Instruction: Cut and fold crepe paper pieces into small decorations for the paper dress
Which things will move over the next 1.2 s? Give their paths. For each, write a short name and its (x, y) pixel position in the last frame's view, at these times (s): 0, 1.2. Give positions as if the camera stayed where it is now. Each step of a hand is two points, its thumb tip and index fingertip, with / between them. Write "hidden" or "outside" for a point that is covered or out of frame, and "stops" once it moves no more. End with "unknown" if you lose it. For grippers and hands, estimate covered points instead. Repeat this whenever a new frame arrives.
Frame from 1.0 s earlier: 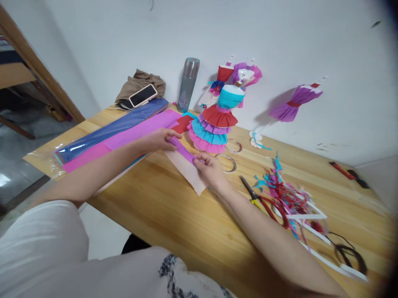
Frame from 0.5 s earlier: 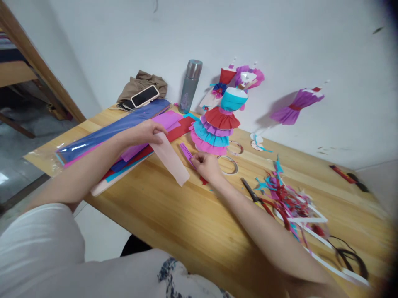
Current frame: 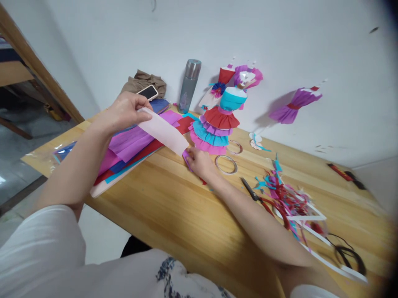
pale pink crepe paper strip: (164, 132) (172, 163)
left hand: (150, 116)/(150, 115) (162, 145)/(163, 147)
right hand: (187, 156)/(185, 154) (200, 198)/(201, 203)

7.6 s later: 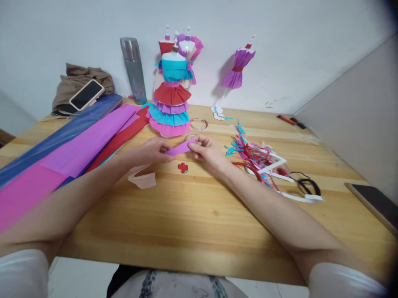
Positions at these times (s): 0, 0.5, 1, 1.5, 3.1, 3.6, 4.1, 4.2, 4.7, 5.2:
small purple crepe paper strip: (180, 148) (176, 148) (182, 148) (181, 147) (179, 142) (134, 151) (129, 157) (125, 154) (127, 149) (127, 149)
pale pink crepe paper strip: (141, 176) (141, 176) (141, 176) (141, 176) (141, 176) (141, 176) (141, 176) (141, 176) (140, 179) (155, 172)
right hand: (186, 144)/(190, 146) (189, 144)/(190, 141) (182, 151)/(184, 140) (185, 144)/(189, 150) (183, 143)/(191, 142) (142, 156)/(129, 159) (133, 159)/(125, 163) (137, 158)/(129, 163) (155, 161)/(151, 166) (164, 151)/(160, 155)

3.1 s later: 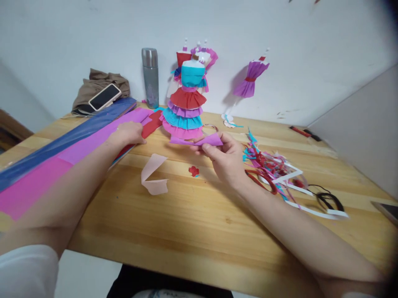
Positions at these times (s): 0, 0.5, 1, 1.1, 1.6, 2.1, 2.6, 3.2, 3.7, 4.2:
small purple crepe paper strip: (198, 142) (148, 149) (141, 156) (139, 153) (143, 146) stops
pale pink crepe paper strip: (151, 176) (151, 176) (151, 176) (151, 176) (152, 177) (167, 173) (191, 149) (190, 142) (190, 142) (193, 145)
right hand: (200, 144)/(207, 144) (155, 156)/(143, 158) (144, 159)/(136, 162) (149, 158)/(140, 162) (168, 161)/(164, 166) (177, 152)/(172, 155) (202, 134)/(201, 133) (191, 138)/(198, 143) (195, 138)/(197, 138) (197, 136)/(200, 137)

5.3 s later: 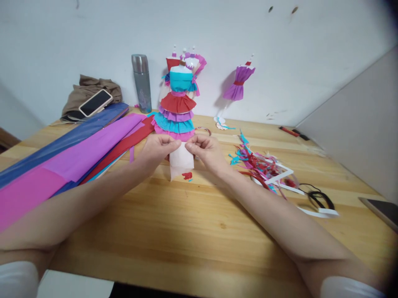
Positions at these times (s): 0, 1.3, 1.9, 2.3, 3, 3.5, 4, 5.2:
pale pink crepe paper strip: (182, 159) (182, 158) (185, 154) (182, 151) (184, 138) (185, 135) (183, 136) (182, 149)
left hand: (185, 143)/(176, 151) (183, 140)/(175, 151) (187, 144)/(181, 150) (182, 143)/(174, 148) (178, 139)/(175, 146) (177, 140)/(178, 145) (180, 142)/(176, 144) (183, 145)/(177, 148)
right hand: (181, 145)/(188, 148) (182, 141)/(189, 149) (185, 137)/(193, 146) (182, 142)/(193, 150) (185, 138)/(191, 145) (184, 137)/(193, 144) (186, 138)/(192, 142) (184, 140)/(190, 145)

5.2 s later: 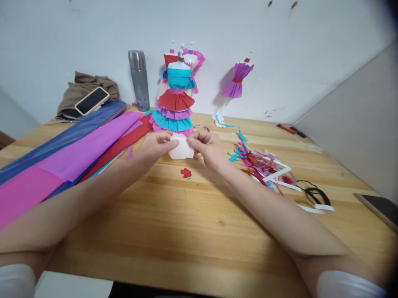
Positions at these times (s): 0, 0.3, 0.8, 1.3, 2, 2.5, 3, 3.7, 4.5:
pale pink crepe paper strip: (181, 147) (180, 150) (181, 152) (180, 152) (178, 150) (178, 145) (178, 145) (179, 133) (180, 138)
left hand: (182, 143)/(175, 146) (179, 140)/(174, 146) (184, 140)/(179, 145) (184, 147)/(177, 148) (177, 138)/(173, 144) (178, 141)/(174, 146) (178, 142)/(163, 148) (180, 138)/(173, 141) (181, 146)/(177, 143)
right hand: (183, 138)/(189, 144) (181, 138)/(190, 146) (182, 137)/(190, 147) (181, 138)/(189, 148) (180, 143)/(189, 150) (184, 138)/(192, 149) (183, 138)/(192, 147) (183, 135)/(189, 142) (185, 140)/(187, 120)

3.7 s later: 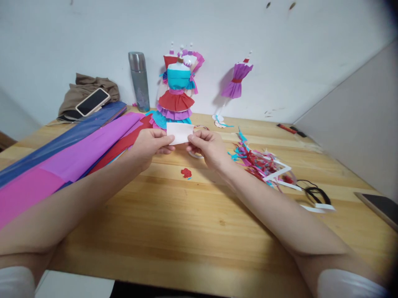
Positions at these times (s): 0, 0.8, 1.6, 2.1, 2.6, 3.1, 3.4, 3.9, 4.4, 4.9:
pale pink crepe paper strip: (179, 133) (180, 138) (180, 142) (179, 141) (179, 144) (180, 141) (180, 140) (178, 140) (182, 136) (178, 138)
left hand: (180, 138)/(173, 141) (181, 147)/(177, 143) (184, 150)/(179, 129) (184, 150)/(180, 129) (181, 142)/(175, 146) (181, 145)/(179, 149) (181, 143)/(176, 151) (177, 140)/(172, 147) (183, 149)/(173, 158) (180, 145)/(176, 148)
right hand: (184, 135)/(190, 142) (185, 140)/(187, 121) (186, 137)/(186, 128) (181, 143)/(186, 146) (180, 144)/(185, 146) (181, 141)/(188, 146) (178, 143)/(182, 149) (172, 153)/(178, 151) (176, 147)/(181, 148) (173, 152)/(184, 158)

